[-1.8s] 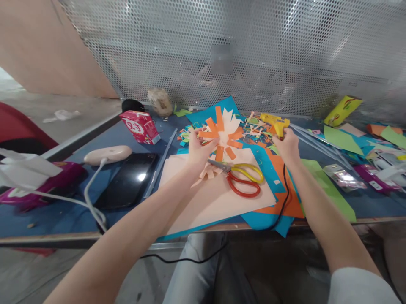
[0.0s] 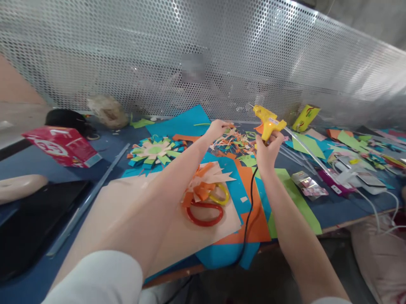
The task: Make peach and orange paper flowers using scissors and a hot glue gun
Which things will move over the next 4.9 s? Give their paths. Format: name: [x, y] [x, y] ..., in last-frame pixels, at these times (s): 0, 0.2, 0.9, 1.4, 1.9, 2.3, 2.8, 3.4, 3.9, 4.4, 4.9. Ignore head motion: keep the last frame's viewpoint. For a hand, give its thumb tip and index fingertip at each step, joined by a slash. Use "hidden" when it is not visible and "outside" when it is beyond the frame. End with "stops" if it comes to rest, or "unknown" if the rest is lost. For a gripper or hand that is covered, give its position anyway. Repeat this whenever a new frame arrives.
peach and orange paper flower: [202, 182] [202, 182] [202, 182] [202, 182] [191, 183] [193, 181] [194, 168] [174, 156] stops
yellow hot glue gun: [268, 122] [268, 125] [237, 136] [230, 139] [228, 140] [233, 137] [246, 133] [217, 153] [212, 157] stops
left hand: [230, 129]/[230, 129] [227, 133]/[227, 129] [191, 165]/[188, 158] [187, 161]/[183, 162] [186, 161]/[179, 162] [184, 168]/[182, 157] [186, 171]/[180, 155] [166, 157]/[162, 154] stops
right hand: [258, 135]/[268, 131] [254, 138]/[266, 131] [227, 149]/[236, 144] [222, 151]/[228, 149] [213, 157]/[221, 151] [217, 154]/[224, 151] [228, 147]/[233, 148] [205, 167]/[207, 162] [205, 168]/[210, 166] [205, 166]/[211, 164] [204, 166]/[211, 163]

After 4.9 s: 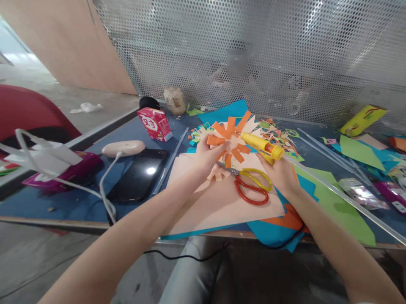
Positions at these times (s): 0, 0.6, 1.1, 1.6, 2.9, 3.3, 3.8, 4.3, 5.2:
peach and orange paper flower: [232, 142] [231, 140] [230, 139] [231, 140] [244, 156] [246, 158] stops
yellow hot glue gun: [265, 148] [265, 147] [280, 136] [273, 157] [280, 158] stops
left hand: [229, 142]/[222, 137] [226, 140]/[220, 137] [227, 141]/[218, 138] [228, 141]/[217, 136] [243, 156]/[233, 143] [245, 160]/[235, 145] stops
right hand: [257, 154]/[260, 152] [257, 153]/[260, 154] [270, 142]/[270, 145] [272, 146]/[279, 161] [260, 153]/[266, 145] [262, 150]/[267, 142] [261, 150]/[268, 143] [262, 152]/[268, 144] [261, 155]/[265, 143]

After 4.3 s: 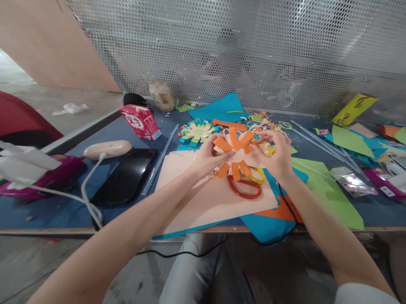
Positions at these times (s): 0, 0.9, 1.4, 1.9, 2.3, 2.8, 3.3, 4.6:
peach and orange paper flower: [239, 154] [239, 154] [239, 154] [227, 139] [232, 146] [239, 150] [246, 161] [255, 136]
left hand: [237, 155]/[227, 142] [237, 155]/[226, 141] [237, 156]/[226, 140] [220, 143]/[218, 139] [222, 158]/[225, 157] [229, 153]/[225, 150] [238, 160]/[234, 165] [238, 151]/[231, 138]
right hand: [253, 145]/[259, 136] [253, 149]/[255, 136] [253, 149]/[255, 135] [281, 131]/[272, 130] [256, 141]/[261, 148] [257, 148]/[264, 126] [254, 152]/[259, 140] [262, 137]/[269, 139]

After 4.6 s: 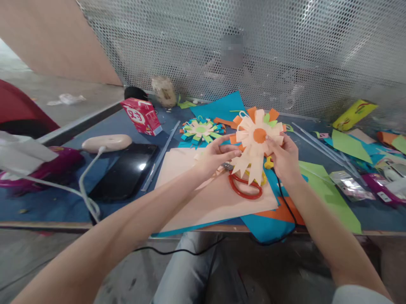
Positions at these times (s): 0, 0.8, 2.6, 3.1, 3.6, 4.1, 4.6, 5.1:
peach and orange paper flower: [259, 137] [261, 134] [272, 163] [272, 163] [272, 162] [263, 154] [253, 133] [251, 134]
left hand: [241, 151]/[234, 138] [238, 149]/[230, 135] [240, 171]/[244, 169] [239, 173]/[244, 170] [241, 173]/[245, 172] [239, 158]/[234, 148] [232, 142]/[230, 138] [233, 144]/[226, 137]

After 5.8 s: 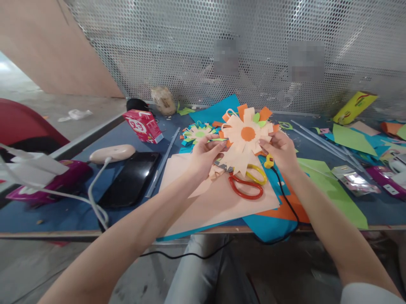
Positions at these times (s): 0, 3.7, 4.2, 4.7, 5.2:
peach and orange paper flower: [247, 135] [285, 162] [274, 139] [262, 130] [257, 131]
left hand: [228, 142]/[219, 138] [261, 179]/[269, 168] [247, 156]/[245, 142] [238, 145]/[231, 130] [236, 146]/[229, 133]

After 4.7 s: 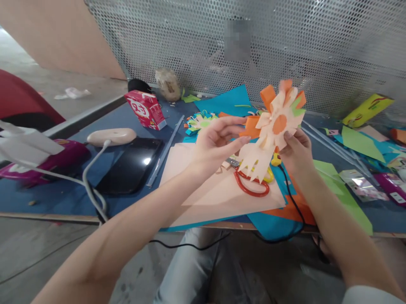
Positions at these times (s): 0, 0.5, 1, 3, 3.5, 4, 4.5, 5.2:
peach and orange paper flower: [279, 125] [272, 126] [270, 128] [227, 167] stops
yellow hot glue gun: [276, 158] [276, 158] [276, 158] [282, 135] [293, 119] [274, 127] stops
short orange paper strip: [249, 128] [242, 127] [240, 129] [235, 130] [238, 133] [233, 130] [234, 132] [231, 124]
left hand: [253, 139]/[245, 122] [249, 140]/[242, 125] [248, 142]/[241, 128] [231, 130]/[231, 126] [235, 134]/[233, 130] [231, 130]/[229, 128] [232, 131]/[230, 129] [228, 125]/[225, 122]
right hand: [284, 133]/[285, 135] [280, 133]/[281, 136] [278, 133]/[283, 134] [279, 147]/[288, 138] [281, 131]/[302, 121] [272, 140]/[277, 131] [274, 139]/[276, 131] [271, 139]/[283, 131]

